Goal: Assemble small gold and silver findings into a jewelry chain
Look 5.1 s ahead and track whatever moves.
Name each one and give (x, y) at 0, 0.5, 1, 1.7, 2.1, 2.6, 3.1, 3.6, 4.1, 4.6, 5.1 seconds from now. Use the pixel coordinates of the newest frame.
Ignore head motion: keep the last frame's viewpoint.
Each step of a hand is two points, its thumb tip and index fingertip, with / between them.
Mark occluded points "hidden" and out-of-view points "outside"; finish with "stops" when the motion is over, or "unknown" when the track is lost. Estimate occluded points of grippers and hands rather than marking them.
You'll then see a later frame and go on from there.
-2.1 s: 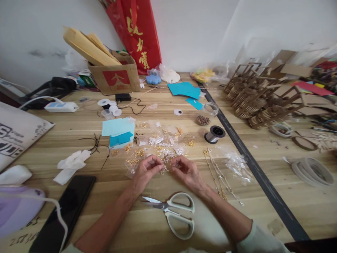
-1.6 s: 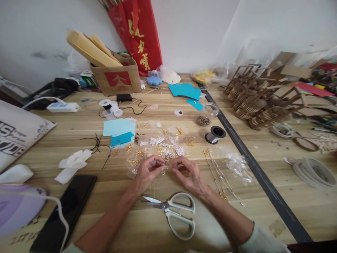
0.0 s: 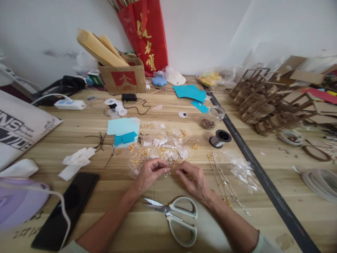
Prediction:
thin wire with small clasp and beads: (167, 173) (170, 171) (170, 171) (168, 173) (170, 173) (172, 174) (173, 174) stops
left hand: (170, 171)/(168, 168) (168, 172)/(170, 172) (168, 172)/(169, 173) (166, 171)/(166, 173) (167, 172)/(168, 174) (170, 173)/(168, 175) (170, 174)/(169, 175) (170, 172)/(169, 176) (170, 174)/(170, 176) (171, 175)/(172, 176) (172, 177)/(174, 176)
right hand: (177, 172)/(173, 174) (180, 167)/(180, 171) (182, 167)/(180, 171) (184, 166)/(180, 171) (185, 165)/(182, 168) (187, 162)/(183, 166) (187, 164)/(183, 169) (186, 163)/(184, 168) (187, 164)/(183, 168) (187, 166)/(182, 169) (187, 167)/(182, 169)

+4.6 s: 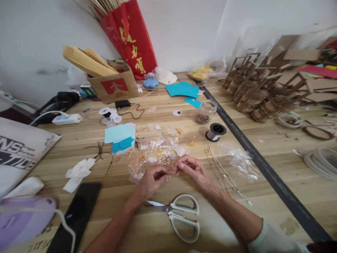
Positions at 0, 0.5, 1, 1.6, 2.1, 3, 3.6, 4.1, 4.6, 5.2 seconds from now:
right hand: (180, 165)/(176, 168) (180, 166)/(176, 168) (177, 166)/(174, 168) (172, 168)/(172, 173) (171, 169)/(171, 175) (172, 168)/(173, 168) (173, 170)/(173, 174) (176, 168)/(174, 171) stops

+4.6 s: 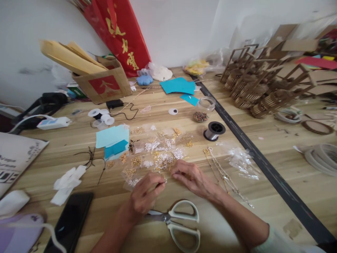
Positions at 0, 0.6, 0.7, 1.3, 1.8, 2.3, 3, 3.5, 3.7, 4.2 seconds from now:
left hand: (160, 189)/(168, 188) (162, 190)/(169, 189) (162, 189)/(168, 190) (164, 184)/(168, 188) (166, 180)/(164, 182) (164, 180)/(163, 182) (164, 183)/(164, 183) (165, 184)/(165, 185) stops
right hand: (174, 175)/(172, 179) (175, 175)/(172, 179) (174, 176)/(172, 180) (173, 178)/(171, 183) (170, 178)/(172, 181) (168, 181)/(170, 184) (170, 181)/(173, 184) (169, 182)/(173, 185) stops

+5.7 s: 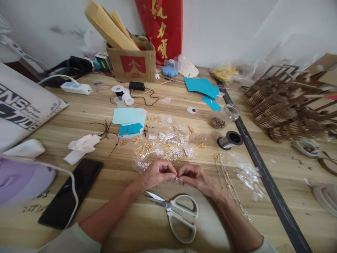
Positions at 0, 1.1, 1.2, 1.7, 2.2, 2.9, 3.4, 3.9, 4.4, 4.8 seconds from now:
thin wire with small clasp and beads: (176, 179) (176, 176) (176, 176) (174, 176) (172, 172) (172, 173) (173, 171) (177, 171) stops
left hand: (177, 178)/(175, 178) (177, 175)/(174, 175) (177, 176)/(174, 175) (177, 174)/(173, 174) (178, 170)/(174, 170) (175, 170)/(173, 171) (173, 169)/(174, 170) (175, 172)/(179, 176) (175, 170)/(177, 173) (175, 173)/(179, 177)
right hand: (178, 179)/(180, 181) (180, 174)/(178, 174) (179, 174)/(177, 174) (179, 176)/(179, 171) (171, 178)/(169, 173) (176, 173)/(172, 174) (176, 173)/(175, 175) (177, 172)/(178, 176) (178, 173)/(180, 177) (177, 176)/(180, 181)

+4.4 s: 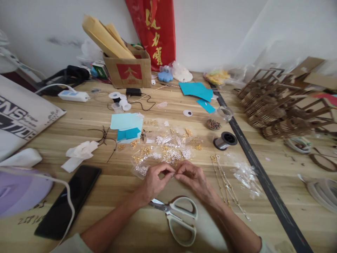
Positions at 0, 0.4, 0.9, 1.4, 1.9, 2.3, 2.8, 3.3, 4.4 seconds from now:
thin wire with small clasp and beads: (174, 174) (176, 175) (175, 175) (176, 177) (177, 179) (176, 180) stops
left hand: (173, 173)/(175, 176) (173, 175)/(177, 179) (174, 176)/(176, 180) (175, 177)/(177, 181) (175, 177)/(178, 181) (175, 178)/(178, 180) stops

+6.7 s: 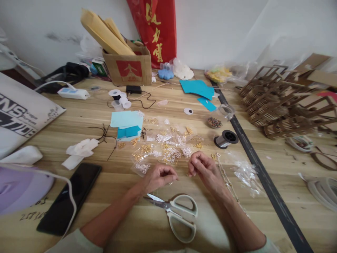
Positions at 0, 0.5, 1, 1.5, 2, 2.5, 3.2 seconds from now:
thin wire with small clasp and beads: (171, 182) (171, 177) (171, 178) (172, 173) (176, 171) (177, 170) (172, 171)
left hand: (178, 178)/(177, 182) (176, 173)/(174, 176) (178, 177)/(174, 178) (176, 170)/(172, 173) (176, 172)/(175, 172) (176, 172)/(174, 172) (173, 170)/(170, 170)
right hand: (193, 159)/(193, 165) (198, 156)/(198, 163) (198, 156)/(196, 161) (190, 169)/(186, 159) (181, 170)/(176, 170) (183, 167)/(183, 170) (182, 168)/(182, 171)

